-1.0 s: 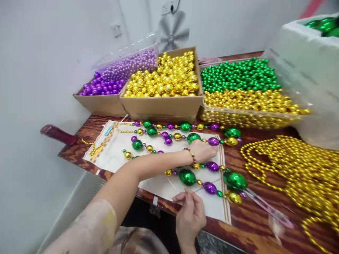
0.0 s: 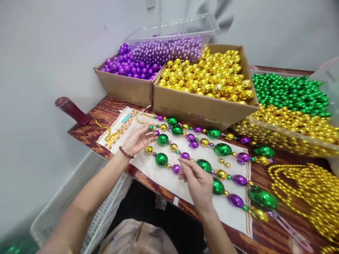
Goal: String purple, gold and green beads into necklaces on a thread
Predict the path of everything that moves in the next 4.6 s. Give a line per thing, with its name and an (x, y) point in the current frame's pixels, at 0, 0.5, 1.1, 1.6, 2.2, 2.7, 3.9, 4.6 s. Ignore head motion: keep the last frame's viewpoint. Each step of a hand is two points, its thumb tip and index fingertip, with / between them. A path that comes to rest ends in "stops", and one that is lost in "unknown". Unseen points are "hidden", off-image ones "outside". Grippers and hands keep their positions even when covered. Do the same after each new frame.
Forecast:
purple, gold and green bead strand on thread: (209, 173) (201, 167) (199, 168) (204, 169) (209, 171) (205, 168) (205, 172) (206, 172)
long thin beading needle: (174, 150) (165, 150) (163, 149) (164, 153) (179, 156) (233, 143) (273, 145) outside
small green bead: (151, 128) (150, 130) (150, 131) (153, 133) (173, 152) hidden hidden hidden
left hand: (150, 126)/(152, 124) (150, 129)/(153, 127) (151, 130)/(155, 128) (153, 131)/(155, 129) (175, 136)/(177, 142) (202, 150)/(196, 159) (145, 130)/(146, 132) (145, 127)/(145, 128)
right hand: (183, 163)/(179, 159) (171, 161)/(168, 160) (171, 162)/(167, 162) (171, 164)/(167, 164) (171, 156)/(178, 143) (218, 142)/(215, 145) (254, 141)/(240, 148) (314, 159)/(289, 161)

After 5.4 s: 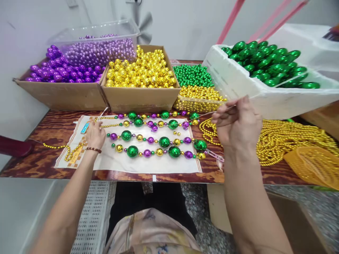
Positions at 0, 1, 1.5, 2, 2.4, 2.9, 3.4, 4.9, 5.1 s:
purple, gold and green bead strand on thread: (166, 145) (166, 145) (166, 145) (168, 145) (165, 146) (169, 145) (167, 144) (158, 142) (160, 142)
long thin beading needle: (275, 87) hidden hidden hidden hidden hidden hidden (180, 132) (180, 132)
right hand: (247, 95)/(233, 101) (195, 137)/(194, 137) (200, 136)/(199, 138) (201, 132)/(199, 134) (197, 133)/(194, 134) (211, 143)/(209, 141) (188, 136)/(187, 134) (111, 130)/(113, 134) (111, 129)/(111, 129)

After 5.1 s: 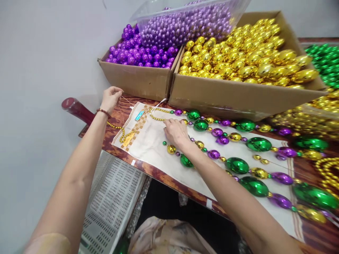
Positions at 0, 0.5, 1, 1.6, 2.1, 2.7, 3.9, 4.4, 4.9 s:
purple, gold and green bead strand on thread: (241, 171) (238, 170) (233, 162) (226, 163) (228, 163) (237, 168) (237, 168) (238, 169) (235, 164)
small green bead: (163, 132) (163, 132) (163, 132) (173, 129) (176, 124) (159, 131) (159, 130) (162, 129) (166, 128)
left hand: (121, 93)/(122, 93) (130, 87)/(131, 86) (168, 74)/(170, 72) (138, 96)/(134, 89) (163, 114)/(164, 111) (155, 119)/(155, 121) (156, 131)/(154, 131) (161, 132)/(155, 131) unknown
right hand: (166, 127)/(164, 126) (165, 139)/(166, 141) (168, 119)/(166, 123) (184, 99)/(184, 103) (182, 97)/(183, 101) (204, 135)/(201, 135) (312, 198)/(308, 190) (308, 193)/(303, 187) (319, 194)/(308, 186)

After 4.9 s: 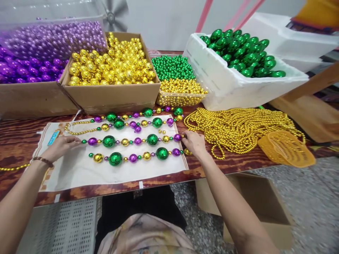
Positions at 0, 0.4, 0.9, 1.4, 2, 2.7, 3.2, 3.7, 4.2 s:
purple, gold and green bead strand on thread: (153, 142) (152, 141) (152, 132) (150, 120) (150, 117) (151, 116) (151, 118) (151, 117) (154, 122)
small green bead: (83, 139) (81, 137) (73, 123) (74, 112) (80, 113) (81, 110) (83, 110) (82, 109) (81, 118)
right hand: (185, 138)/(182, 136) (187, 134)/(184, 132) (189, 125)/(187, 125) (184, 113)/(183, 113) (181, 111)/(180, 112) (181, 110)/(180, 112) (181, 110)/(180, 111) (182, 110)/(181, 111) (186, 113)/(185, 114)

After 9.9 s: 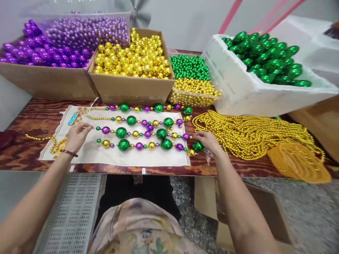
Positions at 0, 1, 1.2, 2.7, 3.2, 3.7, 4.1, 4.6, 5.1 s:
purple, gold and green bead strand on thread: (162, 136) (159, 136) (156, 136) (141, 138) (142, 137) (131, 139) (131, 142) (144, 137) (145, 135)
left hand: (90, 127)/(91, 129) (93, 131)/(94, 133) (93, 133)/(95, 136) (112, 117)/(119, 119) (110, 119)/(117, 121) (82, 126)/(86, 128) (83, 126)/(82, 129) (20, 132)/(20, 132) (36, 126)/(35, 127)
right hand: (193, 136)/(192, 137) (123, 134)/(123, 138) (98, 134)/(95, 130) (92, 97)/(98, 99) (99, 93)/(104, 94) (85, 88)/(89, 90) (81, 126)/(82, 129) (85, 149)/(90, 152) (92, 154)/(97, 159)

